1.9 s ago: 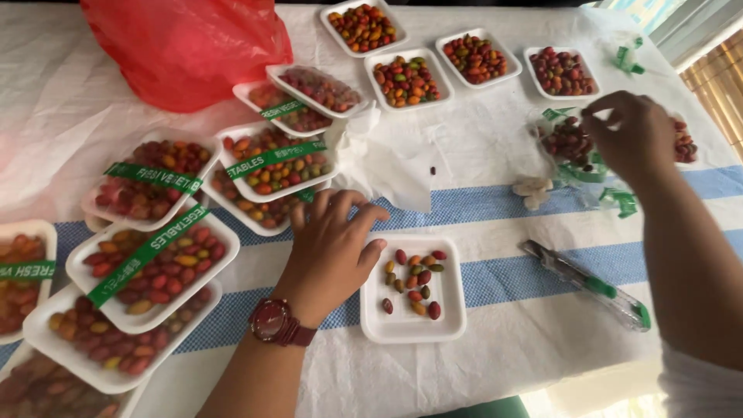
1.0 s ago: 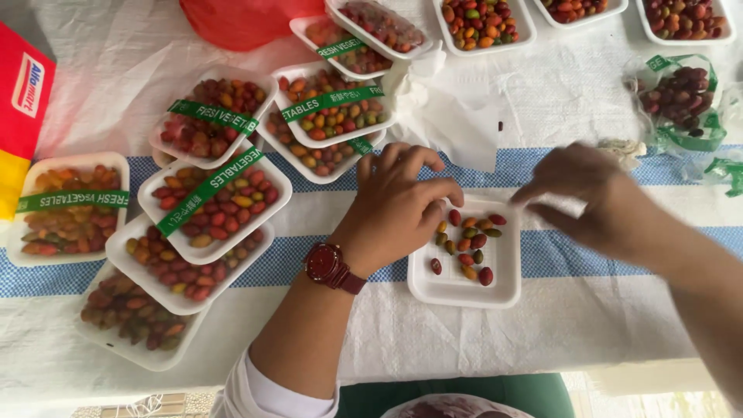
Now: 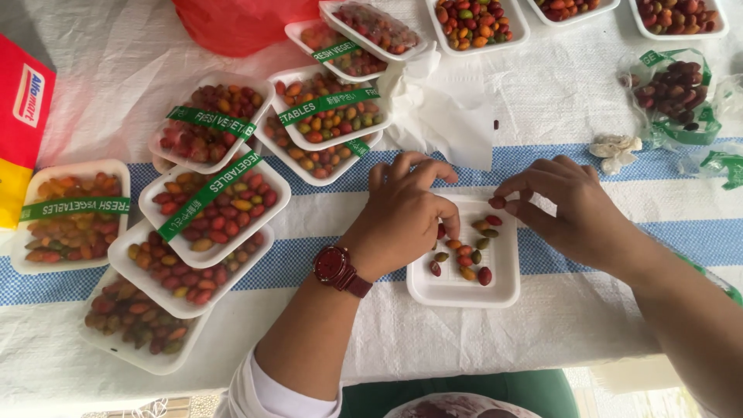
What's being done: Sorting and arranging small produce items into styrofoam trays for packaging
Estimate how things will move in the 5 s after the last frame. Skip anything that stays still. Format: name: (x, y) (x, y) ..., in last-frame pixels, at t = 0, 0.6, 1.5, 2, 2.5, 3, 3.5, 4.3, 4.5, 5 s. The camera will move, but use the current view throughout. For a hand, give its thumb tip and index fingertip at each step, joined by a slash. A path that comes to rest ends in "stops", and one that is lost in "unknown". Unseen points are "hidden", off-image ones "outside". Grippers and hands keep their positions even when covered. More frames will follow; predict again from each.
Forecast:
styrofoam tray full of red and orange fruits: (374, 29) (374, 29) (374, 29) (374, 34) (372, 38) (487, 31) (536, 158) (530, 156) stops
clear plastic wrap: (374, 27) (374, 27) (374, 27) (373, 31) (372, 38) (487, 27) (533, 155) (525, 154) stops
small dark red oval fruit: (497, 202) (493, 237) hidden hidden hidden hidden hidden hidden hidden hidden
left hand: (426, 217)/(449, 239) (419, 213)/(433, 227) (422, 185)/(437, 172) (429, 192)/(440, 173) (453, 197)/(464, 176) (449, 201)/(468, 185) (416, 169)/(436, 156) (420, 161)/(436, 170) (405, 140)/(417, 126) (430, 130)/(441, 103)
right hand: (506, 204)/(495, 199) (508, 231)/(484, 234) (477, 110)/(460, 79) (410, 64)/(383, 25) (387, 68)/(372, 21) (548, 86)/(503, 26) (556, 160)/(546, 132) (564, 150)/(564, 154) (578, 151)/(567, 141) (630, 152)/(624, 133)

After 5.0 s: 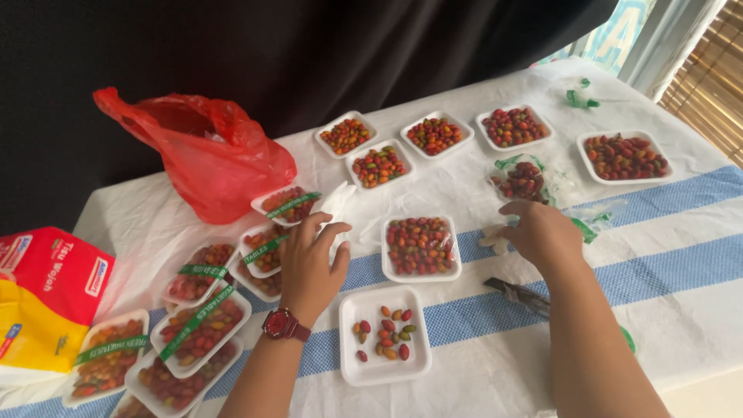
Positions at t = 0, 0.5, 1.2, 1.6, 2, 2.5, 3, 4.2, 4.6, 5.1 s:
styrofoam tray full of red and orange fruits: (420, 247) (420, 247) (420, 247) (421, 232) (365, 229) (359, 262) (376, 254) (391, 241) (392, 240) (409, 229)
clear plastic wrap: (423, 246) (423, 246) (423, 246) (422, 232) (367, 229) (360, 262) (376, 254) (389, 241) (385, 241) (400, 232)
small crumpled stained tissue: (495, 239) (423, 245) (368, 253) (367, 252) hidden hidden hidden hidden hidden hidden
left hand: (346, 245)/(348, 227) (411, 254)/(413, 242) (364, 263)/(366, 259) (363, 257)/(367, 247) (329, 234)/(339, 213) (303, 233)/(342, 225) (330, 239)/(359, 241) (330, 247)/(336, 248) (337, 243)/(348, 247) (370, 261)/(368, 265)
right hand: (506, 230)/(502, 217) (437, 239)/(434, 238) (466, 241)/(461, 237) (458, 220)/(456, 211) (408, 238)/(412, 209) (410, 226)/(388, 218) (403, 224)/(383, 228) (424, 216)/(407, 217) (421, 215)/(408, 214) (416, 207)/(422, 211)

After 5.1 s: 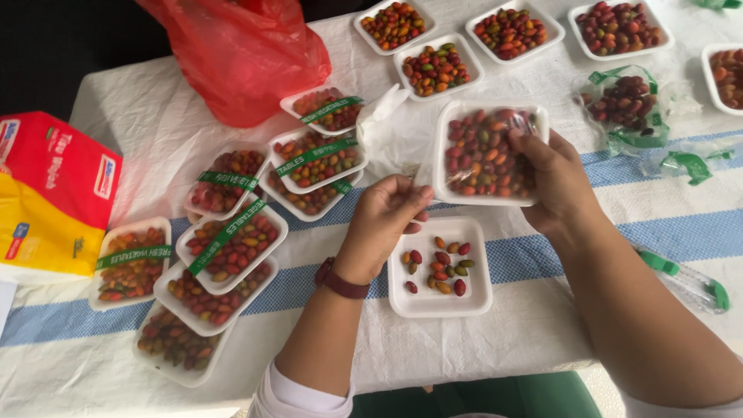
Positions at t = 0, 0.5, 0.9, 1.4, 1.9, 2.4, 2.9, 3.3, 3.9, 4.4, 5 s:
styrofoam tray full of red and orange fruits: (491, 153) (463, 177) (478, 174) (484, 156) (484, 156) (484, 156) (484, 156) (484, 156) (484, 156) (475, 151) (487, 183)
clear plastic wrap: (482, 157) (449, 184) (467, 188) (463, 169) (471, 155) (479, 146) (491, 143) (488, 148) (482, 145) (485, 144) (520, 150)
left hand: (429, 189)/(422, 193) (441, 184)/(438, 174) (474, 177)/(476, 163) (458, 180)/(460, 165) (458, 187)/(449, 196) (458, 185)/(447, 202) (465, 185)/(454, 203) (454, 182)/(455, 199) (454, 178)/(454, 197) (447, 179)/(445, 198) (432, 193)/(429, 201)
right hand: (503, 126)/(505, 131) (479, 151)/(483, 141) (487, 156)/(496, 122) (478, 186)/(475, 175) (491, 169)/(486, 164) (504, 152)/(499, 150) (521, 142)/(514, 141) (533, 145)/(527, 137) (519, 168)/(524, 172) (529, 151)/(534, 152) (553, 138)/(551, 140)

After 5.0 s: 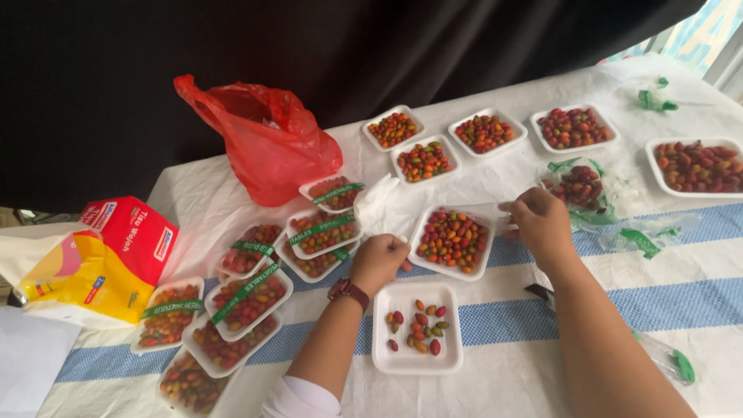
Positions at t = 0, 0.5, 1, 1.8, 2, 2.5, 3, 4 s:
clear plastic wrap: (488, 216) (491, 206) (532, 191) (600, 170) (606, 172) (600, 175) stops
white tissue sheet: (382, 206) (382, 206) (382, 206) (382, 206) (382, 206) (382, 206) (382, 206) (365, 181)
left hand: (409, 250)/(409, 257) (409, 245)/(410, 237) (403, 233)/(406, 220) (335, 232)/(337, 221) (368, 261)/(372, 256) (378, 289)/(380, 285) (375, 278)/(378, 276) (320, 241)/(297, 212)
right hand: (510, 206)/(510, 207) (519, 194)/(520, 196) (565, 175)/(563, 177) (590, 184)/(606, 175) (605, 178)/(624, 160) (616, 186)/(610, 167) (589, 223)/(597, 204) (390, 178)/(374, 162)

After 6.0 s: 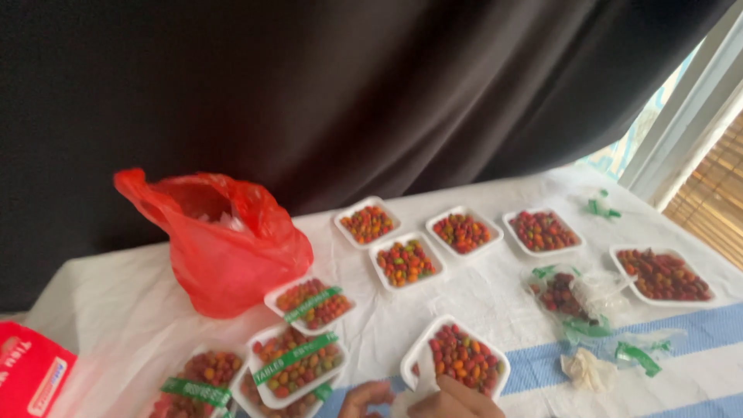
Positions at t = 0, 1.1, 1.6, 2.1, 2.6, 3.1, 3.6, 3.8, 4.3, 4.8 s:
white tissue sheet: (418, 392) outside (314, 417) outside outside outside outside stops
left hand: (380, 416)/(383, 387) outside/(375, 415) (302, 406)/(312, 405) outside/(361, 390) outside outside outside outside stops
right hand: (417, 390)/(409, 391) outside (526, 373)/(507, 351) (535, 332)/(519, 312) (484, 328)/(475, 319) outside/(449, 413) (482, 350)/(469, 343) outside (478, 398)/(446, 401) outside

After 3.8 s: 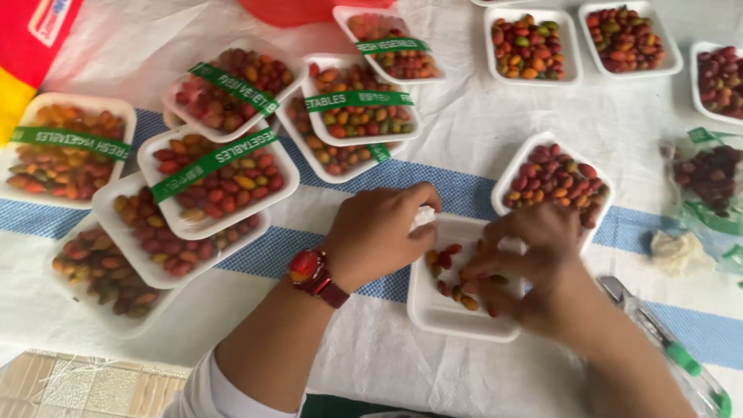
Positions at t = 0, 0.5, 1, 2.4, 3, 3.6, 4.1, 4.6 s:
white tissue sheet: (423, 217) (424, 218) (423, 218) (421, 218) (406, 215) stops
left hand: (426, 229)/(430, 208) (429, 229)/(427, 213) (428, 230)/(429, 208) (426, 230)/(426, 212) (419, 222)/(404, 217) (417, 222)/(407, 220) (423, 221)/(411, 219) (421, 223)/(399, 227)
right hand: (470, 285)/(464, 274) (554, 228)/(516, 217) (523, 250)/(467, 246) (525, 219)/(517, 207) (523, 188)/(523, 174) (606, 178)/(610, 164) (522, 218)/(521, 204) (583, 196)/(578, 182)

